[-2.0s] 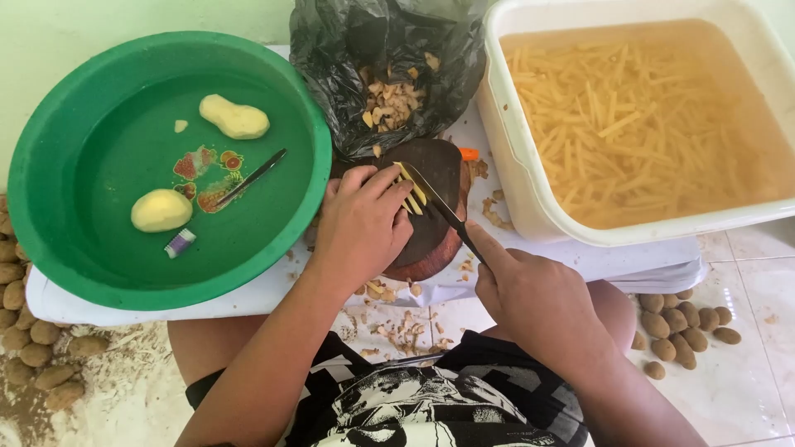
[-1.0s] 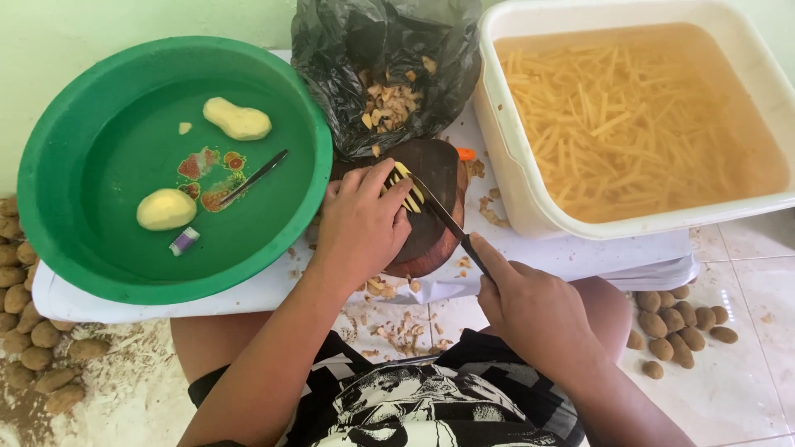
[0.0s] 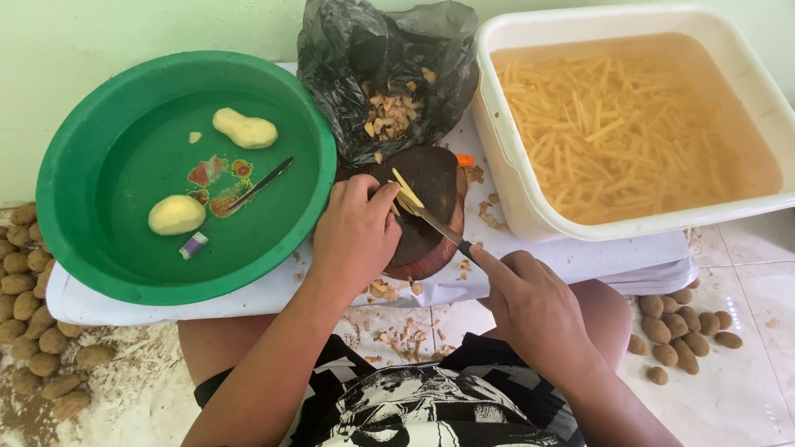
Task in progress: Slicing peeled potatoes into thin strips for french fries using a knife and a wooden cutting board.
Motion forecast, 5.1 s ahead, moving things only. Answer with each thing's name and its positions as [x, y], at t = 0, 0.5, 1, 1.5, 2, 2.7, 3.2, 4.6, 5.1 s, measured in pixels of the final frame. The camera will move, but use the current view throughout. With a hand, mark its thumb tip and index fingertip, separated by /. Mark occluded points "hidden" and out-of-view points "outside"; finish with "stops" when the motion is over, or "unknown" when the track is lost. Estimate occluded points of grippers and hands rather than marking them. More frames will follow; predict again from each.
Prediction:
black-handled kitchen knife: [452, 237] [475, 221] [443, 236] [454, 233] [641, 184] [597, 123] [583, 127] [618, 110] [650, 133]
small bunch of potato strips: [406, 194] [406, 194] [402, 197] [412, 187] [581, 141] hidden hidden hidden hidden
round peeled potato: [176, 215] [176, 215] [176, 215] [176, 215] [176, 215] [176, 215] [185, 245] [228, 171] [321, 191]
left hand: [389, 216]/[395, 189] [390, 216]/[391, 180] [396, 210]/[393, 185] [397, 206]/[396, 181] [393, 238]/[387, 204] [183, 165]/[197, 145] [201, 254]/[191, 227] [255, 203]/[227, 144] [351, 214]/[342, 150]
right hand: [498, 280]/[477, 249] [507, 266]/[502, 228] [475, 264]/[460, 239] [495, 267]/[472, 237] [675, 245]/[671, 196] [625, 194]/[635, 147] [615, 188]/[612, 144] [635, 184]/[650, 138] [626, 197]/[661, 166]

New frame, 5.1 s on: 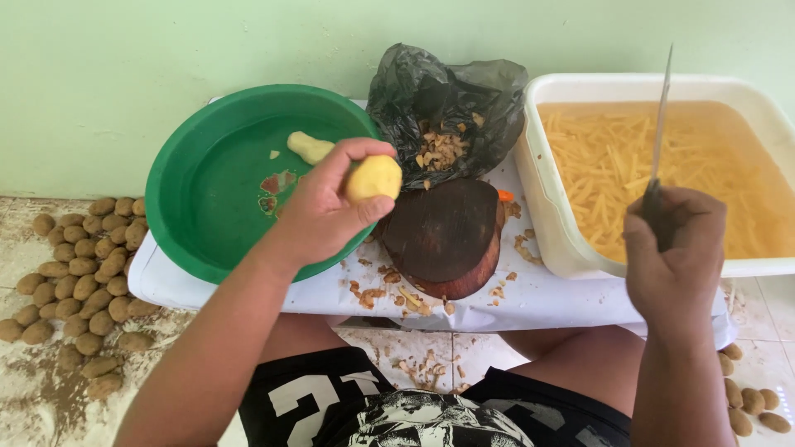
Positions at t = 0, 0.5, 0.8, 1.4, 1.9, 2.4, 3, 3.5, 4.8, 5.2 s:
black-handled kitchen knife: [656, 168] [482, 263] [481, 264] [481, 270] [481, 271] [503, 271] [495, 270] [489, 274] [490, 261] [496, 260]
round peeled potato: [373, 180] [412, 207] [413, 211] [415, 217] [415, 217] [418, 216] [413, 216] [412, 220] [403, 208] [412, 216]
left hand: [391, 208]/[389, 155] [433, 250]/[428, 185] [432, 251]/[433, 192] [434, 256]/[436, 204] [433, 252]/[438, 206] [420, 250]/[438, 201] [412, 250]/[435, 202] [411, 251]/[436, 208] [414, 233]/[420, 209] [412, 201]/[426, 207]
right hand: [635, 223]/[665, 196] [506, 306]/[496, 266] [507, 307]/[495, 267] [504, 311]/[494, 273] [496, 312]/[490, 273] [539, 311]/[522, 267] [527, 305]/[511, 264] [519, 308]/[500, 267] [497, 302]/[494, 260] [502, 300]/[504, 257]

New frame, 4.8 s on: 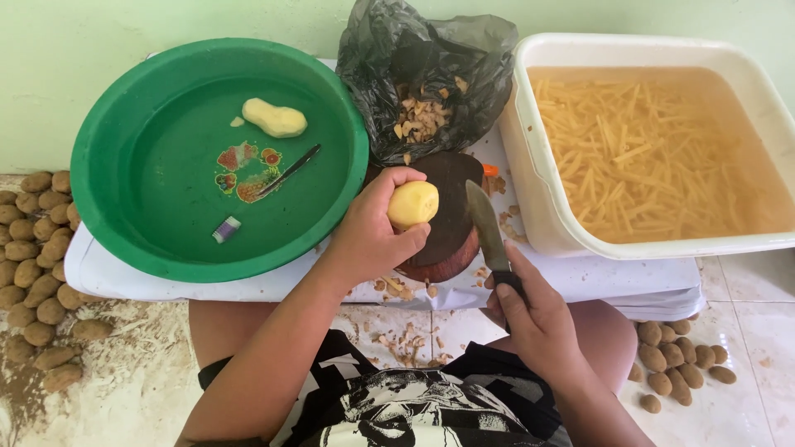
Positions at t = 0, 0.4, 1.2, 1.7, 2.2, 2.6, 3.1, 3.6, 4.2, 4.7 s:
black-handled kitchen knife: [494, 252] [501, 251] [502, 254] [526, 240] [522, 245] [519, 248] [520, 246] [524, 237] [516, 233] [490, 228]
round peeled potato: [412, 205] [421, 213] [423, 203] [432, 200] [429, 205] [438, 214] [443, 214] stops
left hand: [416, 226]/[423, 199] [414, 191]/[428, 196] [418, 198]/[433, 167] [447, 226]/[424, 152] [428, 223]/[432, 181] [443, 243]/[446, 189] [447, 242]/[442, 192] [433, 227]/[437, 184] [431, 232]/[431, 206] [438, 232]/[434, 198]
right hand: [503, 295]/[499, 251] [507, 293]/[509, 248] [510, 297]/[512, 252] [536, 277]/[539, 233] [527, 287]/[531, 247] [522, 289]/[527, 250] [520, 287]/[526, 248] [527, 286]/[547, 230] [521, 290]/[531, 242] [501, 280]/[512, 236]

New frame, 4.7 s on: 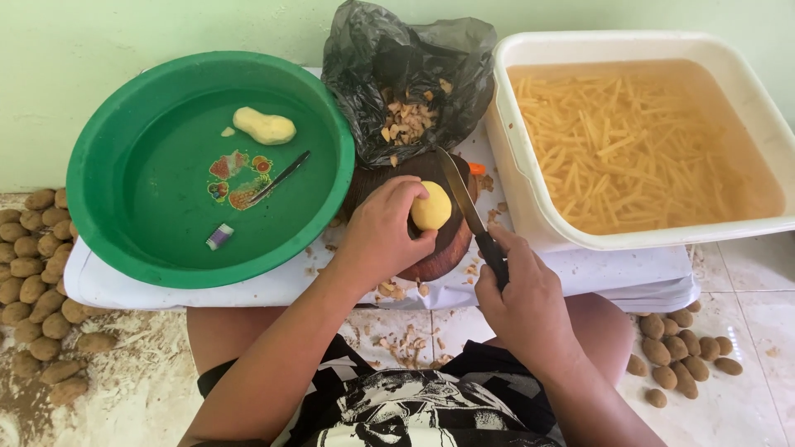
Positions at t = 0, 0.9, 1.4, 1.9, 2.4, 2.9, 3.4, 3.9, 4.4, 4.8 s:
black-handled kitchen knife: [476, 225] [447, 209] [439, 213] [436, 224] [436, 225] [443, 220] [432, 220] [430, 221] [433, 229] [436, 221]
round peeled potato: [430, 206] [424, 193] [423, 192] [416, 191] [413, 198] stops
left hand: [426, 230]/[420, 196] [422, 220]/[416, 185] [419, 219]/[412, 182] [425, 220]/[413, 180] [415, 225]/[416, 179] [412, 228]/[411, 191] [410, 224]/[406, 192] [410, 223]/[408, 188] [411, 221]/[407, 187] [408, 218]/[402, 192]
right hand: [488, 275]/[497, 231] [461, 260]/[457, 222] [455, 275]/[456, 226] [452, 275]/[444, 236] [450, 271]/[444, 235] [454, 276]/[460, 237] [451, 279]/[453, 237] [453, 287]/[447, 236] [450, 284]/[453, 241] [455, 282]/[457, 236]

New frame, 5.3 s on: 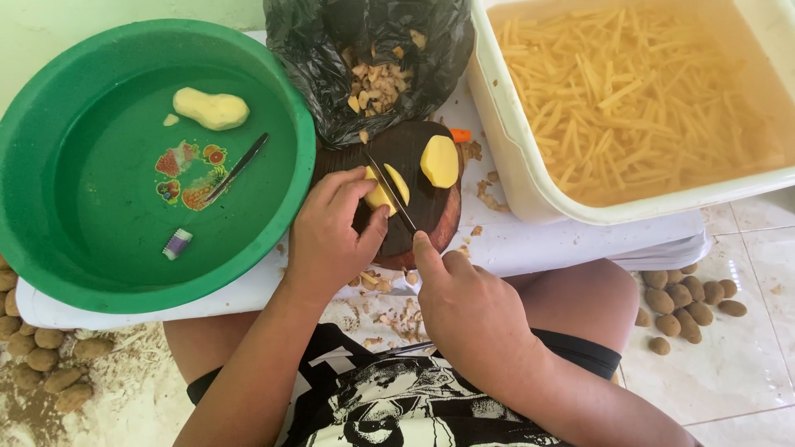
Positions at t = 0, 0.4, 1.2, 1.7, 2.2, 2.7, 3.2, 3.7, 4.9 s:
black-handled kitchen knife: [402, 214] [411, 226] [402, 223] [401, 230] [409, 228] [412, 228] [402, 221] [403, 225] [408, 234]
left hand: [381, 213]/[373, 184] [385, 206]/[371, 185] [373, 214]/[364, 192] [372, 214]/[367, 195] [377, 207]/[367, 195] [380, 214]/[369, 190] [376, 223]/[371, 202] [377, 224]/[371, 199] [376, 222]/[364, 200]
right hand: [434, 288]/[429, 232] [433, 272]/[427, 236] [432, 291]/[429, 234] [431, 297]/[419, 244] [433, 276]/[426, 239] [437, 274]/[428, 237] [431, 288]/[426, 236] [435, 288]/[428, 239] [440, 300]/[435, 245]

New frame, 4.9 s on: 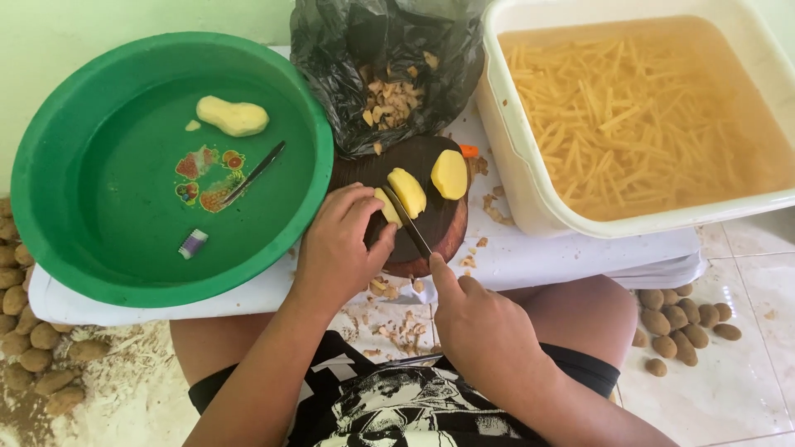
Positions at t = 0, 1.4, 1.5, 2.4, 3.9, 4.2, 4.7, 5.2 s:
right hand: [448, 307]/[444, 253] [442, 302]/[433, 249] [446, 307]/[430, 253] [438, 302]/[431, 248] [446, 293]/[439, 250] [445, 288]/[437, 246] [444, 293]/[436, 249] [446, 286]/[441, 243]

